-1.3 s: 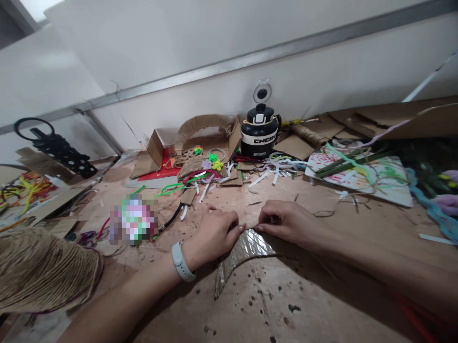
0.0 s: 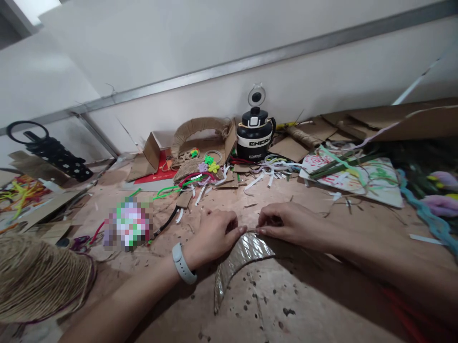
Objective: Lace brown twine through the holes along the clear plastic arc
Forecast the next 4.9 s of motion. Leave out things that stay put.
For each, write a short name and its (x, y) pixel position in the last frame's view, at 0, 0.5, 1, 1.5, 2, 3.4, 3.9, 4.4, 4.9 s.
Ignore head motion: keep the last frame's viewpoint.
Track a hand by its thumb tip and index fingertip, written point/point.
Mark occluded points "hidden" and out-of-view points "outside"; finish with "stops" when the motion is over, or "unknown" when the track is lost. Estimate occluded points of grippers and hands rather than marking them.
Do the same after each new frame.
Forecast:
crescent-shaped arc with clear plastic covering: (245, 250) (248, 255) (250, 254) (250, 256) (252, 255) (251, 256) (254, 256) stops
length of brown twine: (251, 230) (249, 231) (249, 230) (252, 228) (254, 227) (254, 229) (261, 226) stops
left hand: (245, 228)/(235, 234) (244, 230)/(237, 240) (244, 232)/(236, 241) (249, 229)/(239, 232) (251, 230)/(243, 235) (249, 233)/(243, 230) (272, 284)/(261, 221) (274, 294)/(259, 223) (276, 295)/(258, 224)
right hand: (258, 229)/(261, 230) (256, 228)/(263, 230) (255, 226)/(261, 228) (255, 227)/(258, 225) (260, 225)/(264, 224) (258, 225)/(262, 224) (264, 224)/(269, 223) (267, 227)/(272, 228) (265, 225)/(272, 226)

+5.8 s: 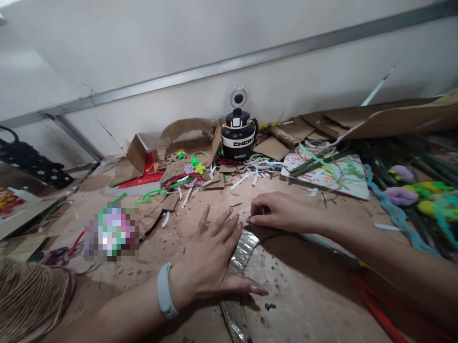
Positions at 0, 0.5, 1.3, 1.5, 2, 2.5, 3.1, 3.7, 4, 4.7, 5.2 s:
crescent-shaped arc with clear plastic covering: (239, 259) (235, 266) (235, 265) (235, 264) (235, 265) (236, 263) (236, 269) (236, 269) (236, 269) (232, 298) (232, 298)
left hand: (262, 298)/(248, 223) (260, 311)/(235, 229) (262, 306)/(236, 228) (261, 296)/(239, 223) (261, 292)/(241, 224) (261, 287)/(242, 221) (266, 295)/(244, 223) (266, 298)/(242, 225) (265, 290)/(246, 220) stops
right hand: (247, 221)/(254, 221) (245, 222)/(254, 224) (244, 222)/(253, 223) (244, 223)/(252, 224) (250, 221)/(257, 222) (251, 222)/(256, 223) (254, 220)/(260, 223) (253, 223)/(260, 225) (253, 224)/(261, 223) (256, 221)/(265, 222) (255, 223)/(264, 221)

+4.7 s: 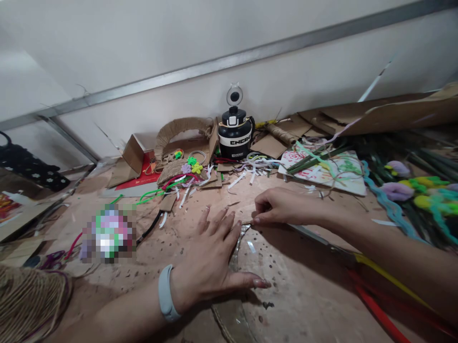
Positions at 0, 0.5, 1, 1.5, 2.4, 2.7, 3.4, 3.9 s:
crescent-shaped arc with clear plastic covering: (230, 297) (230, 297) (226, 288) (224, 282) (224, 278) (224, 278) (224, 280) (224, 283)
left hand: (264, 290)/(244, 222) (264, 289)/(244, 223) (251, 273)/(247, 220) (248, 251)/(247, 219) (244, 224)/(241, 223) (244, 225)/(239, 226) (250, 223)/(247, 224) (249, 224)/(246, 225)

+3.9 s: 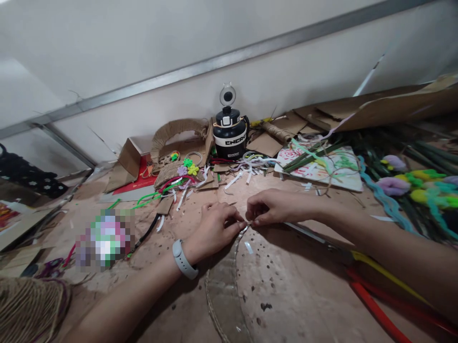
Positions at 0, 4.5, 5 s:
crescent-shaped arc with clear plastic covering: (221, 285) (252, 309) (248, 302)
length of brown twine: (249, 224) (281, 189) (281, 189)
left hand: (246, 225)/(243, 225) (237, 230)/(238, 234) (233, 221)/(232, 223)

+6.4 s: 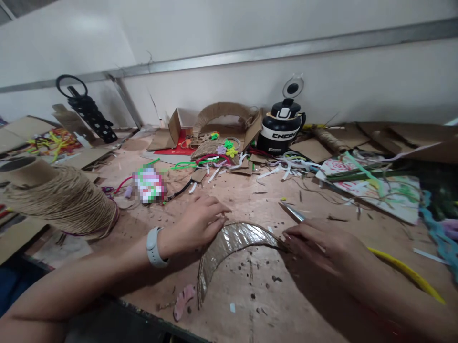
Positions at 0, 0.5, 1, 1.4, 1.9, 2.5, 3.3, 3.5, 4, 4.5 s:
crescent-shaped arc with clear plastic covering: (233, 237) (236, 241) (230, 243) (226, 247) (230, 248) (230, 246) (233, 243) (240, 241) (262, 221) (261, 222)
length of brown twine: (329, 198) (329, 198) (329, 198) (329, 198) (329, 198) (329, 198) (329, 198) (329, 198) (314, 189) (319, 187)
left hand: (226, 218)/(231, 215) (223, 238)/(234, 224) (229, 228)/(237, 225) (227, 230)/(234, 229) (229, 239)/(237, 222) (235, 289)/(238, 224) (224, 272)/(229, 216) (219, 259)/(229, 221) (239, 236)/(240, 201) (237, 202)/(236, 180)
right hand: (289, 238)/(281, 240) (281, 259)/(267, 228) (244, 224)/(241, 226) (238, 227)/(239, 229) (246, 223)/(241, 220) (250, 265)/(237, 221) (268, 263)/(258, 231) (277, 258)/(264, 238) (309, 188)/(310, 186) (315, 176)/(320, 184)

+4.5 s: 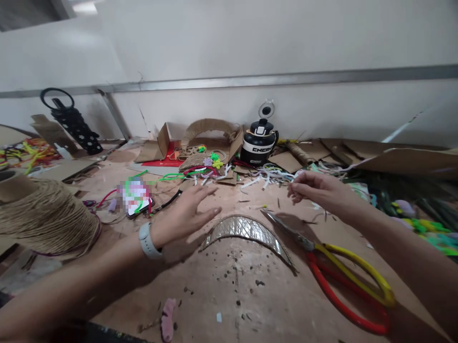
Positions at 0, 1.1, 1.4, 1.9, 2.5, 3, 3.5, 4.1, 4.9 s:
crescent-shaped arc with clear plastic covering: (243, 228) (247, 232) (247, 237) (230, 217) (223, 227) (222, 229) (222, 231) (223, 230) (210, 234)
length of brown twine: (291, 193) (219, 222) (208, 230) (205, 229) (200, 236) (201, 238) (202, 237) (203, 238) (206, 235)
left hand: (221, 210)/(221, 189) (217, 230)/(215, 235) (206, 237)/(207, 239) (204, 237)/(204, 239) (197, 241)/(198, 240) (198, 242)/(199, 241) (202, 244)/(198, 241) stops
right hand: (286, 185)/(292, 191) (215, 220)/(227, 228) (207, 226)/(216, 233) (205, 226)/(208, 232) (204, 230)/(204, 236) (206, 232)/(204, 239) (206, 232)/(205, 240) (206, 232)/(205, 240) (210, 228)/(214, 228)

